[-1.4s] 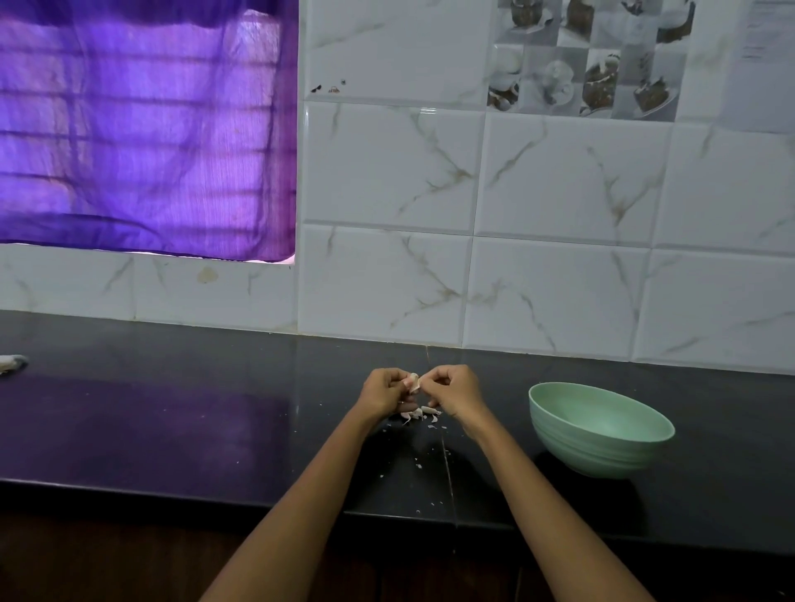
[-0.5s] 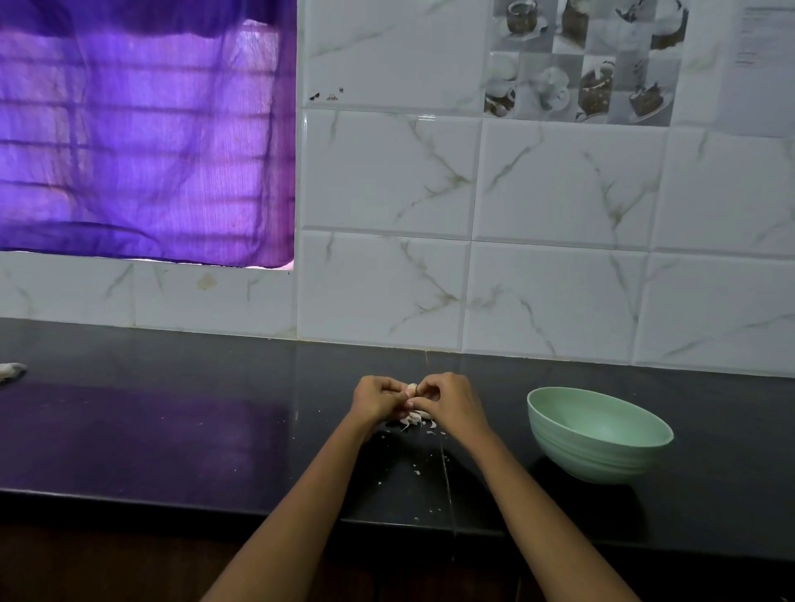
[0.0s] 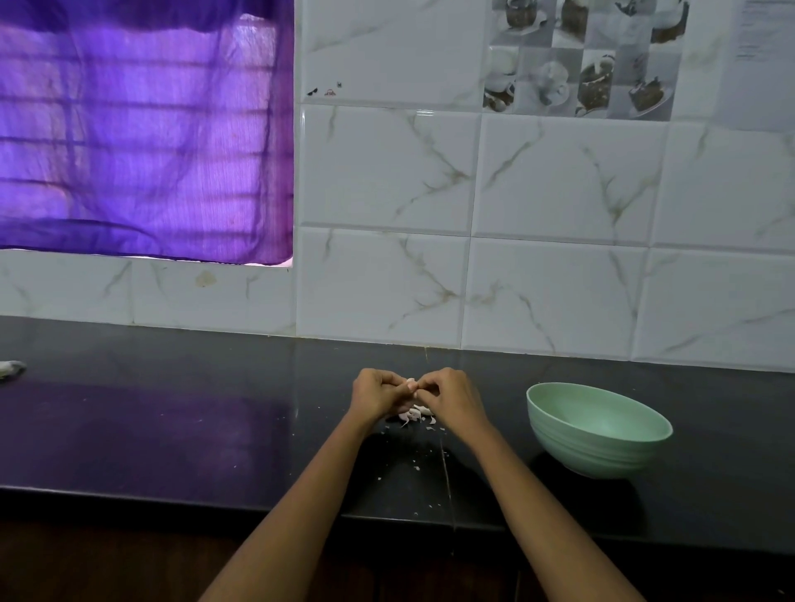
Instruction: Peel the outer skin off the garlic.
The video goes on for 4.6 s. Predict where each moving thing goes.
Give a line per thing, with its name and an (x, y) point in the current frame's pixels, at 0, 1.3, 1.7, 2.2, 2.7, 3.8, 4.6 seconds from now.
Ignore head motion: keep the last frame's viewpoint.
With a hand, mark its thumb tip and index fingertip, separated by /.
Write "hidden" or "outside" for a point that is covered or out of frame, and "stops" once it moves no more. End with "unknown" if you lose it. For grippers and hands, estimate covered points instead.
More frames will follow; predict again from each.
garlic clove: (411, 385) (395, 374) (410, 383) stops
left hand: (415, 383)/(413, 390) (390, 370)/(404, 374) (407, 384)/(417, 391) (405, 388)/(413, 395) (403, 387)/(408, 386) (398, 387)/(412, 387) (410, 381)/(420, 391)
right hand: (415, 387)/(411, 390) (428, 374)/(427, 396) (413, 377)/(413, 378) (416, 382)/(411, 390) (420, 386)/(410, 389) (420, 385)/(413, 390) (422, 385)/(411, 372)

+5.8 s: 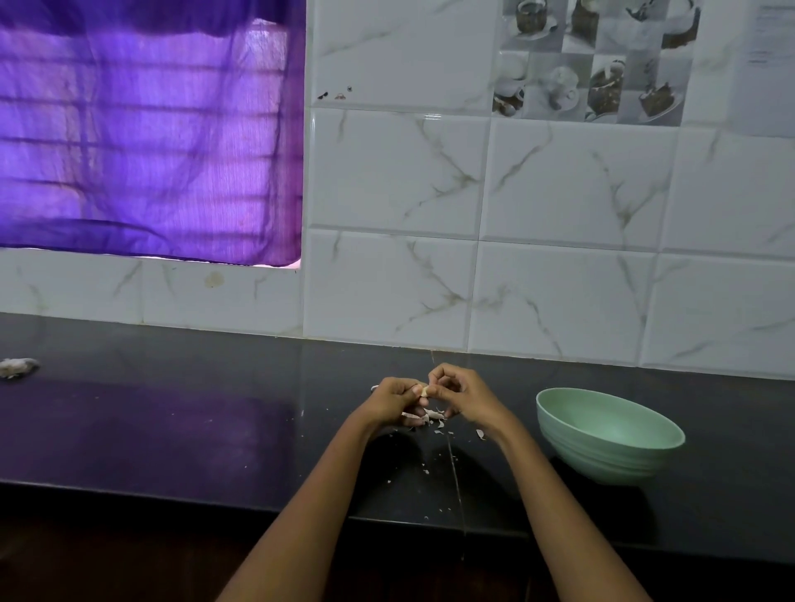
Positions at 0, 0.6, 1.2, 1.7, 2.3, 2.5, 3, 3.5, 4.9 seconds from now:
garlic clove: (424, 392) (426, 393) (413, 378) (422, 391) (423, 388) (418, 383) stops
left hand: (422, 386)/(431, 400) (423, 390)/(432, 398) (411, 374)/(419, 378) (418, 384)/(424, 392) (416, 381)/(418, 383) (412, 377)/(414, 381) (422, 385)/(425, 381) (426, 388)/(425, 383) (415, 390)/(421, 387)
right hand: (422, 389)/(430, 390) (425, 390)/(432, 394) (449, 382)/(436, 374) (421, 394)/(421, 392) (426, 394)/(431, 395) (423, 402)/(426, 402) (427, 386)/(426, 392) (429, 383)/(424, 394) (432, 388)/(427, 391)

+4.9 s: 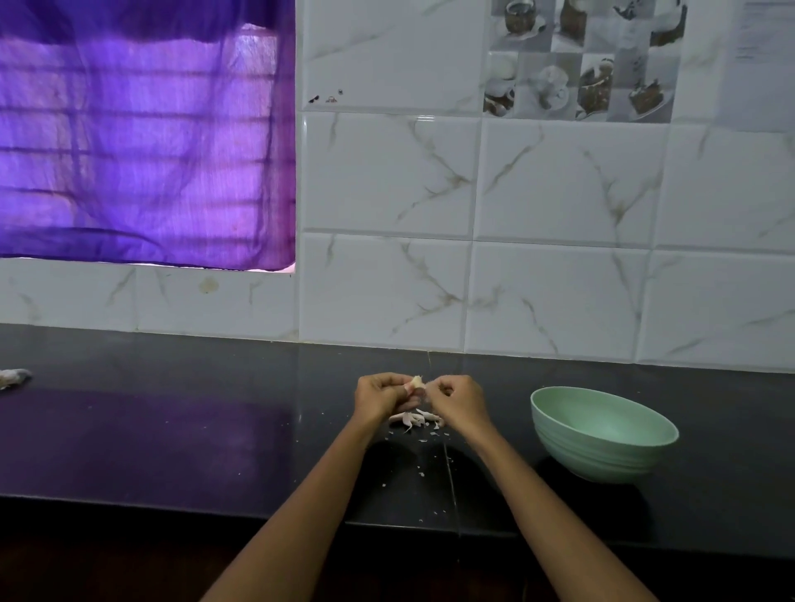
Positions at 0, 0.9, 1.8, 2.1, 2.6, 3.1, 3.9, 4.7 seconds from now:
garlic clove: (416, 384) (424, 384) (398, 374) (412, 379) (419, 387) (419, 391) (417, 390) (415, 385)
left hand: (411, 391)/(417, 389) (418, 385)/(430, 388) (400, 371)/(409, 363) (412, 377)/(414, 370) (417, 383)/(426, 384) (421, 388)/(429, 387) (414, 387)/(423, 386) (412, 377)/(413, 380)
right hand: (428, 389)/(423, 393) (426, 382)/(429, 384) (430, 375)/(423, 371) (442, 375)/(423, 362) (424, 383)/(421, 383) (429, 384)/(425, 383) (420, 391)/(413, 381) (414, 391)/(414, 387)

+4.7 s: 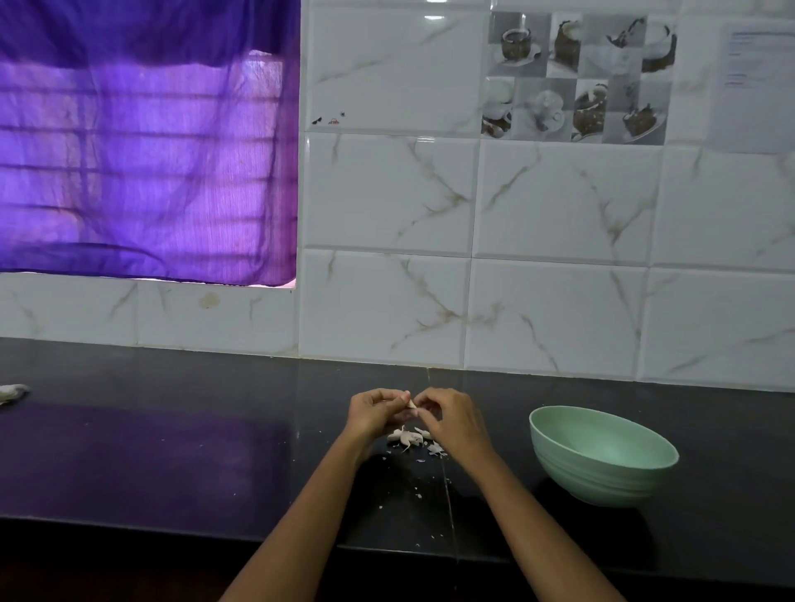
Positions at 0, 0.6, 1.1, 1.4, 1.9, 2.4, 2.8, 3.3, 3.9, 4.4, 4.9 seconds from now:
garlic clove: (412, 405) (416, 402) (400, 390) (406, 395) (416, 401) stops
left hand: (410, 396)/(411, 399) (411, 400)/(413, 398) (398, 386)/(403, 392) (402, 388)/(411, 400) (413, 406)/(424, 399) (412, 402)/(420, 402) (413, 412)/(422, 402) (410, 404)/(416, 402) stops
right hand: (411, 410)/(411, 406) (416, 408)/(419, 414) (411, 418)/(406, 421) (442, 402)/(423, 379) (416, 406)/(421, 405) (429, 396)/(423, 369) (419, 410)/(414, 400) (413, 407)/(417, 403) (411, 401)/(419, 407) (410, 404)/(421, 382) (413, 402)/(423, 384)

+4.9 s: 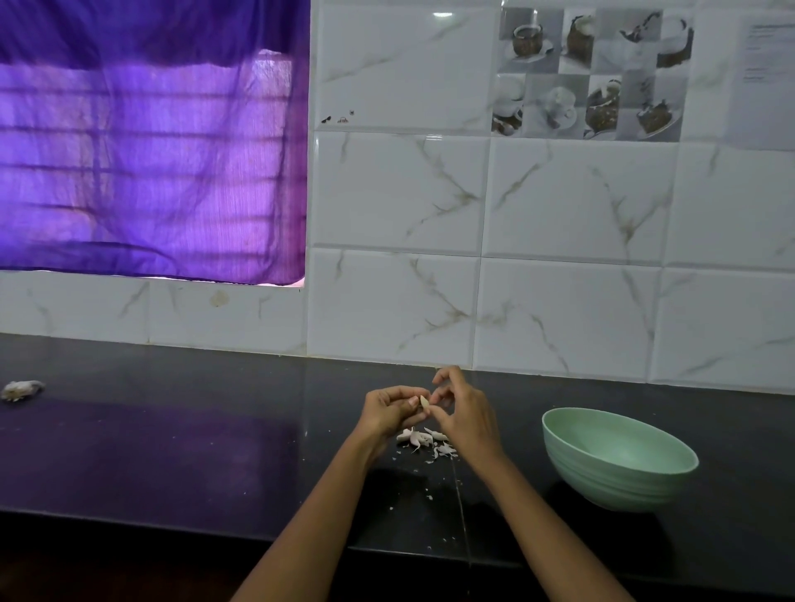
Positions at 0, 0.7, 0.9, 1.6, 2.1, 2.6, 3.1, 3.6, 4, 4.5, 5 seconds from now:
right hand: (423, 402)/(433, 384) (424, 408)/(442, 386) (423, 407)/(443, 386) (427, 406)/(419, 390) (421, 411)/(426, 408) (439, 399)/(436, 397) (423, 409)/(426, 389) (424, 409)/(433, 386) (423, 406)/(436, 383) (419, 405)/(441, 380) (418, 401)/(441, 380)

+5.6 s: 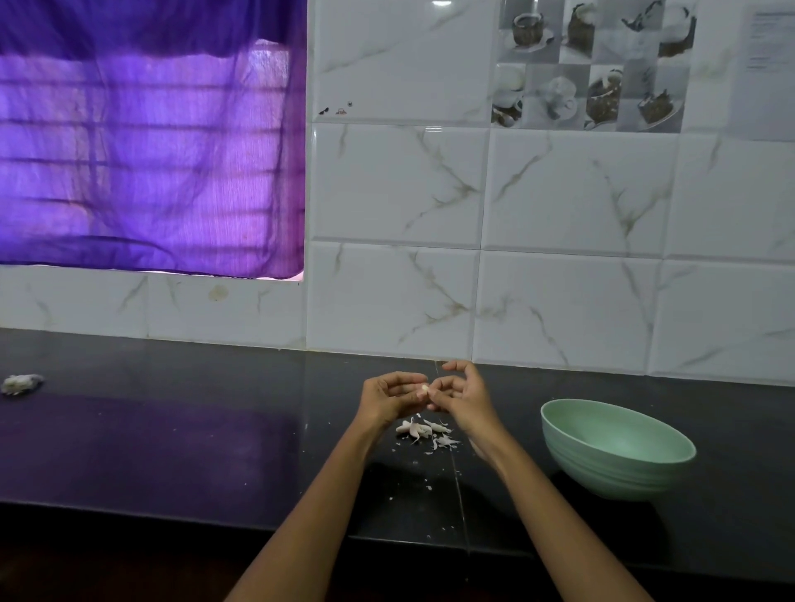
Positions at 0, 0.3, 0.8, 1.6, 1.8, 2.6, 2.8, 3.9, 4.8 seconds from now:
left hand: (428, 397)/(427, 383) (426, 397)/(428, 384) (417, 391)/(425, 382) (416, 390)/(425, 381) (415, 388)/(424, 382) (416, 392)/(429, 387) (417, 393)/(428, 388) (415, 387)/(421, 384) (419, 395)/(428, 389)
right hand: (429, 392)/(440, 371) (427, 392)/(442, 373) (444, 366)/(450, 366) (441, 378)/(436, 379) (429, 378)/(432, 380) (415, 401)/(422, 379) (413, 402)/(422, 379) (421, 396)/(428, 380) (429, 394)/(433, 377)

